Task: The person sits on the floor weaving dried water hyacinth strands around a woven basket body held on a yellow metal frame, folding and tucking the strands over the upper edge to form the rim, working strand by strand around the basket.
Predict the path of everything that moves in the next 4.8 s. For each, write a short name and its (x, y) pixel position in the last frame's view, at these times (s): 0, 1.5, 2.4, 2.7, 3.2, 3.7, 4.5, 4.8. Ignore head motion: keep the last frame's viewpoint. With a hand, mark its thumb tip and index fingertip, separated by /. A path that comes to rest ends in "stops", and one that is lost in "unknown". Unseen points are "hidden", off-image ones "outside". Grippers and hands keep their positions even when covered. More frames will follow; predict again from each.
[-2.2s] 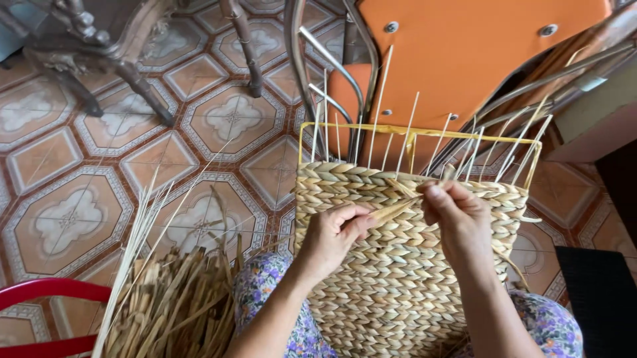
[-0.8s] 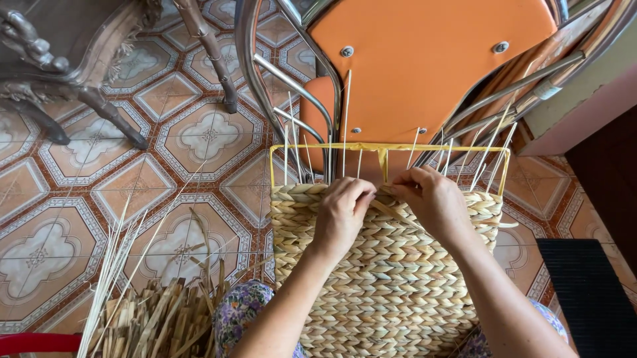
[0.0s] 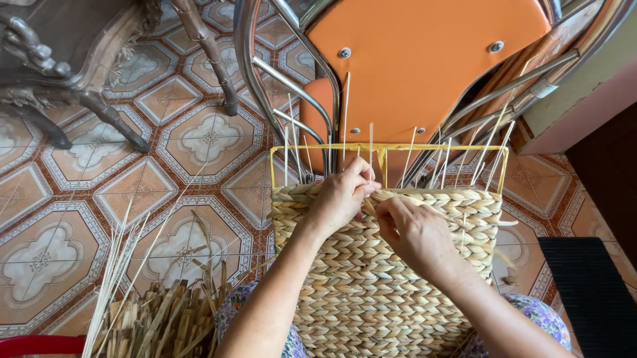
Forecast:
dried water hyacinth strand: (408, 204) (373, 129) (357, 168) (424, 176) (502, 211) (528, 206) (447, 193) (435, 202)
left hand: (375, 183)/(369, 182) (380, 192)/(385, 194) (384, 192)/(385, 191) (382, 190)/(382, 190) (377, 184)/(384, 179) (397, 191)/(403, 190) (403, 191)/(409, 188) (401, 180)/(405, 182)
right hand: (385, 214)/(391, 210) (405, 182)/(403, 180) (410, 195)/(408, 182) (454, 200)/(445, 206) (511, 230)/(487, 233) (470, 175)/(455, 164) (438, 203)/(445, 188) (446, 203)/(450, 199)

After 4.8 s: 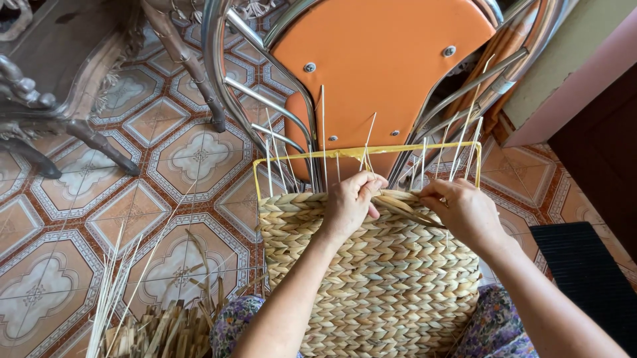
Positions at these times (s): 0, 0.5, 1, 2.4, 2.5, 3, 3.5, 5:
dried water hyacinth strand: (413, 199) (407, 197) (479, 187) (465, 196) (467, 197) (420, 182) (417, 200) (439, 206)
left hand: (378, 180)/(383, 181) (390, 194)/(394, 194) (391, 193)/(390, 186) (396, 183)/(392, 175) (405, 197)/(408, 191) (406, 186)/(403, 184) (409, 179)/(412, 182) (175, 320)/(156, 317)
right hand: (424, 200)/(428, 195) (407, 206)/(407, 197) (410, 190)/(405, 178) (430, 209)/(426, 203) (435, 192)/(429, 183) (413, 195)/(415, 190) (431, 198)/(441, 195) unknown

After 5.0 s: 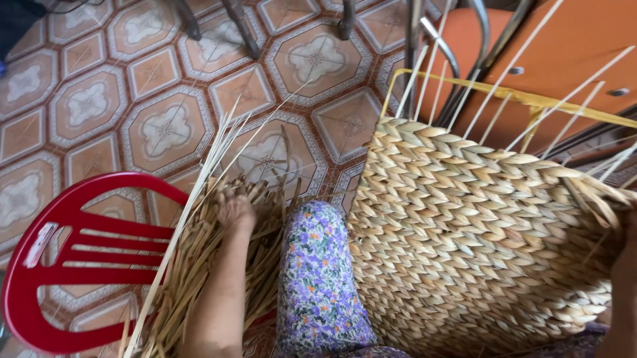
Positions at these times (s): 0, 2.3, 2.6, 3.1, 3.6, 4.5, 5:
woven basket on yellow metal frame: hidden (485, 233) (485, 235) (479, 232) (473, 230) (475, 231) (467, 230)
dried water hyacinth strand: (597, 199) (597, 199) (596, 216) (586, 215) (562, 197) hidden hidden
long dried water hyacinth strand: hidden (527, 244) (549, 249) stops
left hand: (255, 205)/(241, 196) outside (577, 173)/(577, 160) (562, 183)/(562, 178) (576, 156)/(571, 151) (581, 168)/(592, 155) (591, 169)/(589, 172)

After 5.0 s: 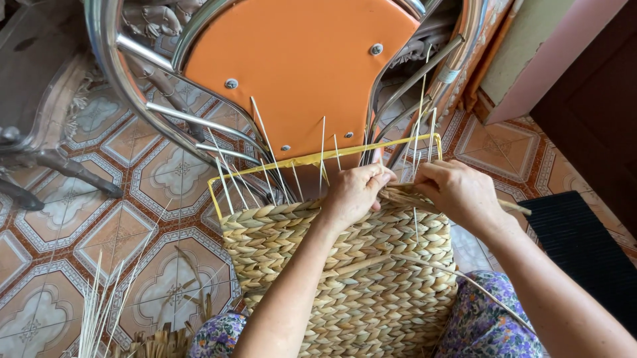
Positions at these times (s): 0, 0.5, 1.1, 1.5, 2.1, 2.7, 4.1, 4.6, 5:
dried water hyacinth strand: (458, 197) (457, 180) (456, 183) (456, 183) (456, 183) (461, 168) (453, 176) hidden hidden
long dried water hyacinth strand: (383, 259) (381, 262) (462, 224) (502, 227) (493, 190) (468, 186) (433, 143) (437, 214) (438, 218)
left hand: (388, 179)/(391, 179) (387, 178)/(387, 167) (379, 252)/(383, 239) (398, 229)/(398, 224) (389, 185)/(385, 181) (391, 190)/(387, 180) (388, 180)/(388, 157) (404, 178)/(409, 177) (395, 175)/(397, 173)
right hand: (417, 187)/(424, 184) (375, 267)/(375, 245) (469, 231)/(462, 221) (426, 237)/(424, 212) (419, 184)/(415, 173) (395, 188)/(397, 179) (422, 162)/(414, 162) (431, 192)/(434, 173) (438, 188)/(445, 180)

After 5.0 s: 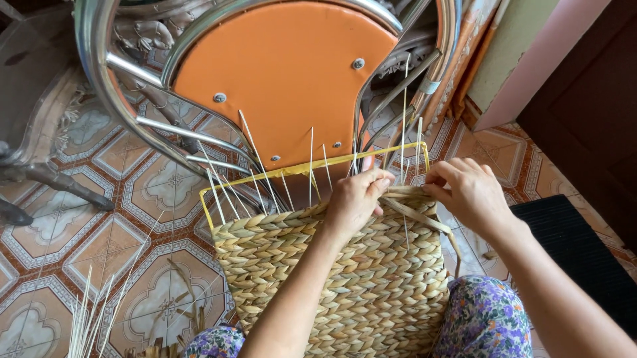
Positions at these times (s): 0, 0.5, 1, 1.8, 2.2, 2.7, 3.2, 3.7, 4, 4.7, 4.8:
long dried water hyacinth strand: (428, 221) (425, 204) (479, 132) (489, 177) (527, 130) (438, 189) (536, 174) (454, 154) (521, 169) (442, 187) (444, 186)
left hand: (386, 180)/(389, 178) (391, 177)/(387, 177) (400, 183)/(392, 188) (399, 179)/(398, 179) (399, 186)/(404, 180) (396, 179)/(390, 173) (419, 185)/(416, 182) (410, 179)/(408, 174) (407, 174)/(407, 176) (406, 179)/(402, 170) (412, 181)/(411, 166)
right hand: (428, 192)/(435, 184) (410, 210)/(417, 202) (427, 187)/(425, 177) (427, 186)/(417, 185) (442, 185)/(443, 153) (437, 197)/(447, 189) (443, 185)/(443, 177) (433, 170)/(426, 166) (448, 169)/(438, 169) (451, 199)/(458, 193) (444, 211)/(448, 202)

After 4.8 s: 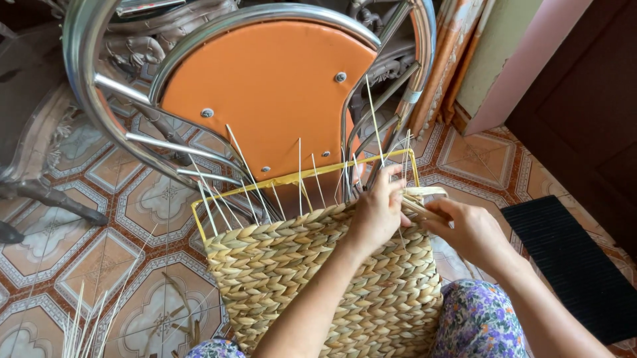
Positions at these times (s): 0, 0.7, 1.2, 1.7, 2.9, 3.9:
long dried water hyacinth strand: (430, 192) (466, 110) (496, 158) (435, 234) (488, 172) (520, 141)
left hand: (399, 188)/(398, 173) (412, 190)/(404, 194) (404, 179)/(398, 192) (399, 186)/(404, 186) (435, 192)/(435, 178) (417, 187)/(410, 184)
right hand: (432, 216)/(436, 207) (414, 180)/(415, 171) (418, 177)/(410, 168) (426, 175)/(419, 168) (540, 165)/(520, 165) (417, 191)/(415, 186)

